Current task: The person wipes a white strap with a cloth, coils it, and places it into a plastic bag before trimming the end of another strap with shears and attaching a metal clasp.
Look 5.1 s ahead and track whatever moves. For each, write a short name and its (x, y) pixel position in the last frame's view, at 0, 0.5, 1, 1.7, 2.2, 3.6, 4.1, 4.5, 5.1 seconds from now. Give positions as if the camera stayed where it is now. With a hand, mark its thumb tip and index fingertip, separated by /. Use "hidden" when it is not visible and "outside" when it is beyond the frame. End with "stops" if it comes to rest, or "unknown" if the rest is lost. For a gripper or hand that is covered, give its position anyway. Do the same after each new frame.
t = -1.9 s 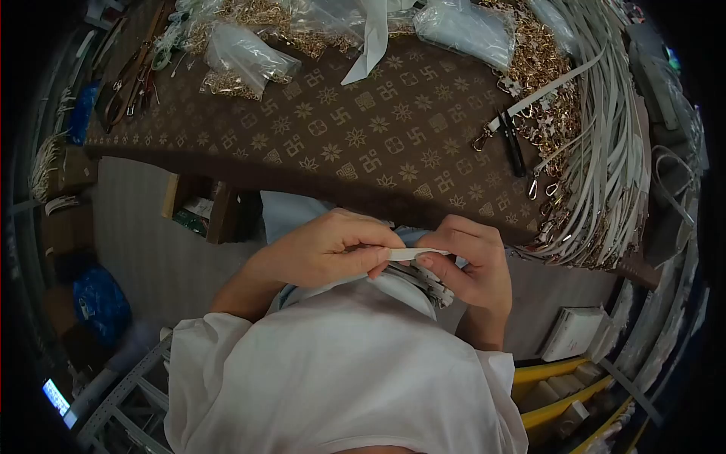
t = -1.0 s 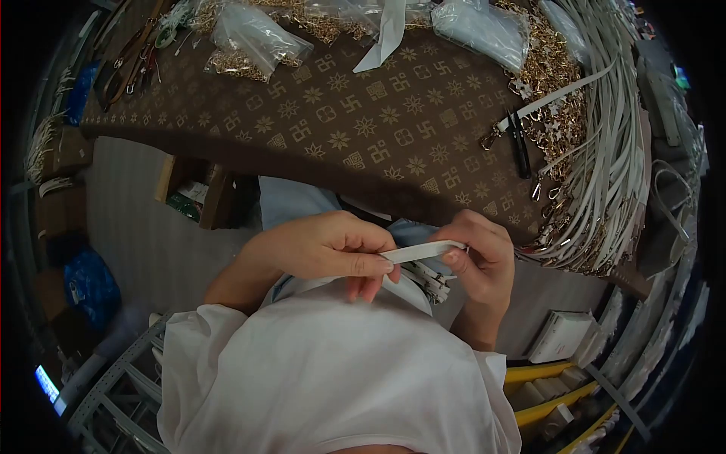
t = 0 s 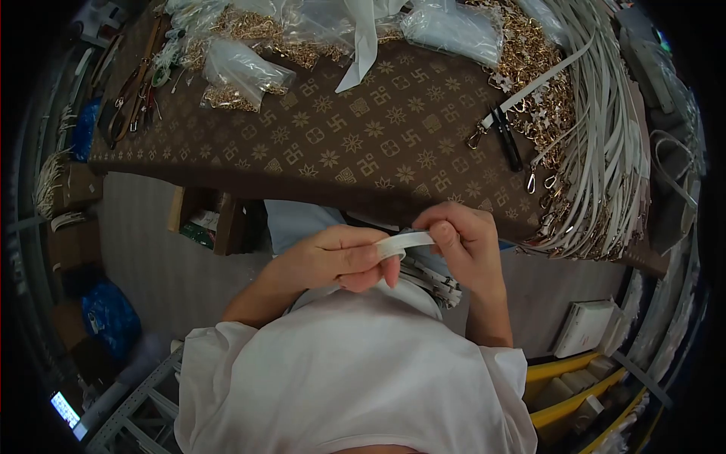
white strap with gold clasps: (399, 242) (403, 221) (312, 152) (366, 268) (322, 179) (325, 175) (325, 177) (337, 176) (326, 190)
left hand: (382, 260)/(394, 288) (409, 241)/(416, 218) (211, 144)/(257, 150) (329, 264)/(316, 278) (213, 142)/(224, 192) (207, 162)/(226, 184) (219, 155)/(231, 172) (227, 149)/(240, 164) (204, 160)/(230, 198)
right hand: (418, 240)/(421, 223) (443, 253)/(445, 245) (432, 239)/(437, 213) (445, 280)/(437, 259) (455, 258)/(462, 236) (451, 273)/(432, 282) (462, 274)/(429, 266) (464, 274)/(426, 264) (445, 263)/(458, 243)

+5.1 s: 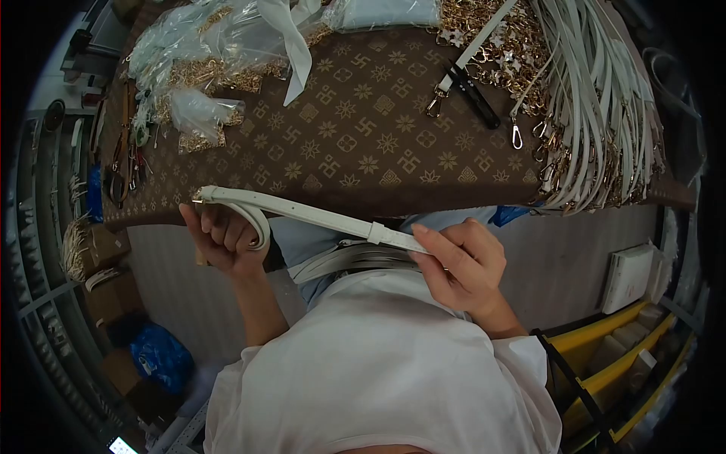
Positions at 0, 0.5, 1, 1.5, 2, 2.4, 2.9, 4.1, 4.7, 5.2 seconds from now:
white strap with gold clasps: (272, 207) (291, 229) (321, 214) (298, 212) (248, 207) (230, 166) (224, 165) (228, 167) stops
white cloth: (292, 32) (292, 32) (292, 32) (292, 32) (292, 32) (292, 32) outside (391, 123) stops
clear plastic bottle: hidden hidden outside outside outside outside outside outside (395, 117) (389, 117)
left hand: (178, 206)/(204, 233) (252, 228)/(284, 234) (369, 243)/(365, 224) (358, 239)/(363, 220) (283, 237)/(306, 217) (252, 172)/(265, 164) (236, 168)/(246, 160) (238, 184)/(251, 170) (231, 167)/(248, 158) (231, 165)/(245, 156)
right hand: (420, 250)/(419, 227) (411, 256)/(416, 237) (391, 251)/(394, 239) (358, 242)/(360, 234) (306, 232)/(318, 235) (251, 26)/(267, 4) unknown

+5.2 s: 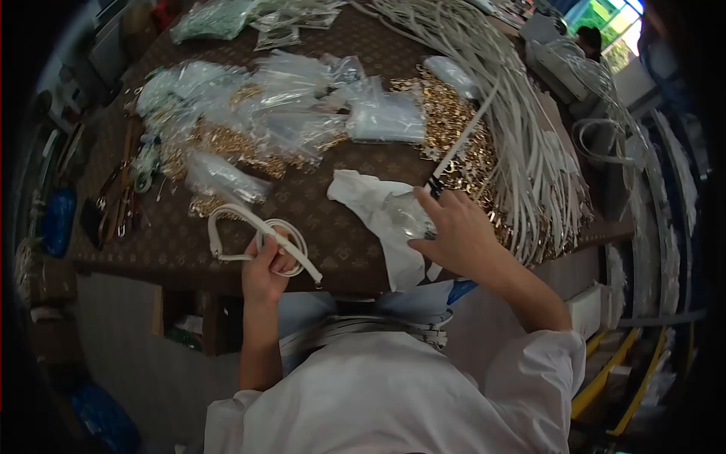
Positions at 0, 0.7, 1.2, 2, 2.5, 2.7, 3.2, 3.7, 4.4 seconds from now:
white strap with gold clasps: (267, 235) (263, 240) (257, 240) (295, 240) (300, 249) (304, 251) (317, 253) (322, 256) (328, 261)
clear plastic bottle: (411, 216) (614, 224) (610, 214) (596, 217) (596, 217) (596, 217) hidden hidden hidden
left hand: (268, 237)/(280, 232) (252, 234)/(266, 223) (243, 230)/(257, 221) (302, 239)/(311, 230) (313, 253)/(323, 237) (324, 254)/(330, 237) (326, 261)/(336, 245) (327, 265)/(337, 247) (335, 268)/(350, 251)
right hand: (417, 244)/(421, 192) (609, 213)/(621, 223) (601, 206)/(615, 218) (441, 200)/(446, 197) (375, 247)/(378, 240) (338, 260)/(345, 252) (371, 237)/(375, 233) (379, 251)/(380, 245) (378, 246)/(380, 244)

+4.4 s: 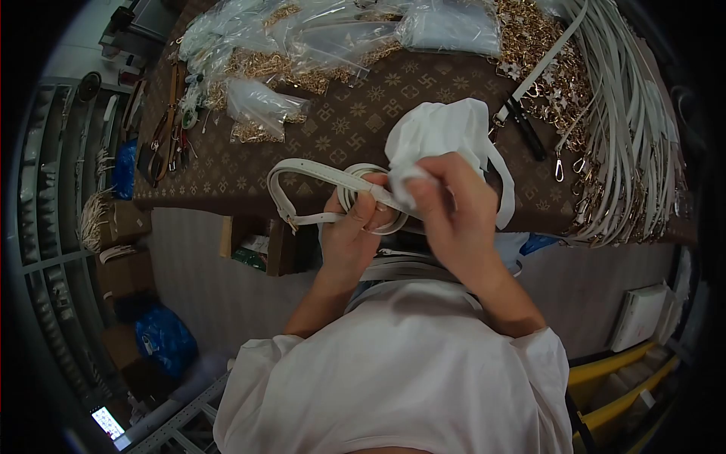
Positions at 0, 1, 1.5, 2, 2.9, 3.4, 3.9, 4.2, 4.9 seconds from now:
white strap with gold clasps: (352, 191) (344, 202) (335, 195) (394, 240) (395, 222) (392, 219) (389, 220) (389, 220) (383, 232)
left hand: (359, 201)/(383, 180) (364, 212)/(379, 214) (287, 171)/(319, 140) (416, 282)/(394, 253) (365, 245)/(376, 212) (365, 213)/(371, 194) (361, 216)/(366, 194) (364, 211)/(370, 194) (374, 221)/(379, 204)
right hand: (416, 177)/(420, 175) (405, 210)/(390, 183) (391, 246)/(387, 232) (443, 251)/(440, 229) (412, 221)/(427, 230) (404, 222)/(422, 223) (403, 219)/(419, 227) (403, 216)/(418, 228) (393, 232)/(403, 238)

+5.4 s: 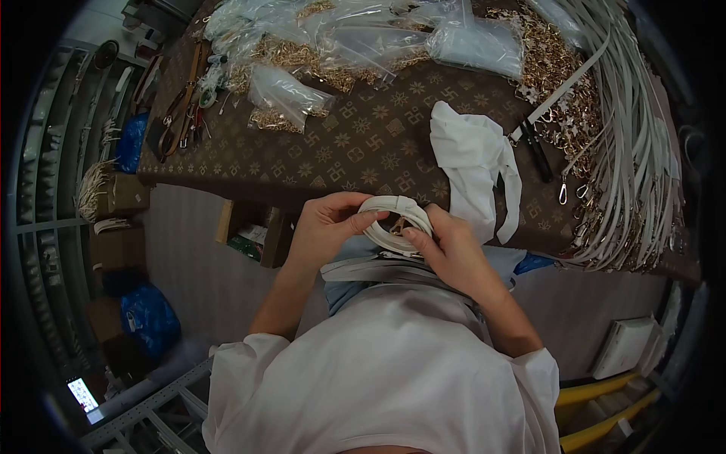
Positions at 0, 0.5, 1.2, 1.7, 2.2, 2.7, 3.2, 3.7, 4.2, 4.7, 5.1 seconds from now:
white strap with gold clasps: (395, 224) (401, 224) (403, 208) (398, 221) (421, 183) (438, 172) (386, 241) (399, 216) (426, 210) (408, 184) (402, 194)
small clear zip bag with gold chain: hidden hidden hidden hidden (275, 94) (275, 51) (368, 132) (374, 131) (380, 140) (395, 153) (394, 167)
left hand: (376, 218)/(379, 198) (380, 220)/(377, 209) (385, 216)/(385, 202) (378, 203)/(384, 184) (310, 135)/(306, 116) (244, 28)/(245, 19) (374, 188)/(380, 172) (376, 157)/(376, 149) (400, 199)/(398, 196) (424, 208)/(419, 204) (372, 189)/(395, 198)
right hand: (409, 229)/(420, 230) (416, 222)/(428, 228) (416, 216)/(430, 215) (413, 219)/(422, 227) (441, 181)/(436, 199) (460, 170)/(449, 186) (405, 250)/(424, 238) (413, 227)/(425, 226) (445, 206)/(444, 224) (424, 201)/(419, 222) (423, 197)/(409, 210)

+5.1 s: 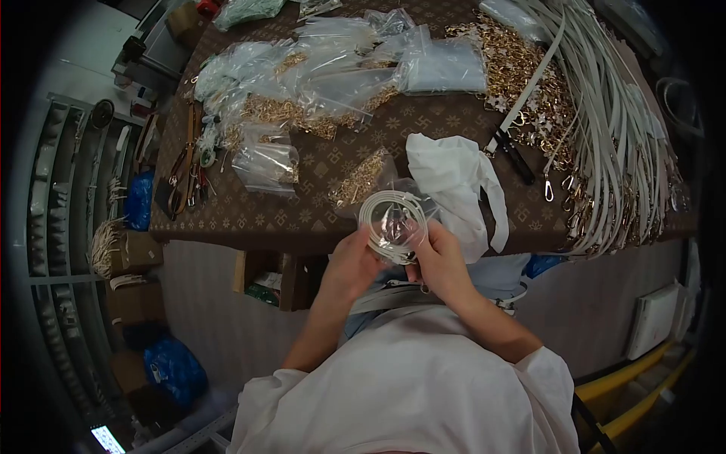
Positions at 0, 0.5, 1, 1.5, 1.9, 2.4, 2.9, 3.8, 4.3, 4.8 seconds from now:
white strap with gold clasps: (392, 225) (384, 203) (374, 199) (351, 216) (313, 209) (333, 224) (357, 214) (368, 224) (388, 217) hidden
small clear zip bag with gold chain: (380, 202) (378, 197) (371, 192) (352, 214) (312, 210) (330, 223) (352, 215) (365, 226) (381, 220) hidden
left hand: (365, 225)/(388, 229) (389, 211)/(410, 203) (393, 218)/(414, 212) (320, 223)/(371, 230) (259, 243)/(330, 272) (325, 215)/(323, 202) (325, 216)/(324, 207) (328, 223)/(326, 223) (388, 230)/(387, 208) (222, 7)/(247, 2)
right hand: (410, 224)/(401, 238) (418, 237)/(421, 209) (417, 222)/(414, 206) (394, 199)/(382, 183) (347, 178)/(350, 171) (343, 208)/(344, 203) (371, 170)/(374, 159) (395, 229)/(404, 219) (446, 208)/(459, 196) (486, 306)/(488, 304)

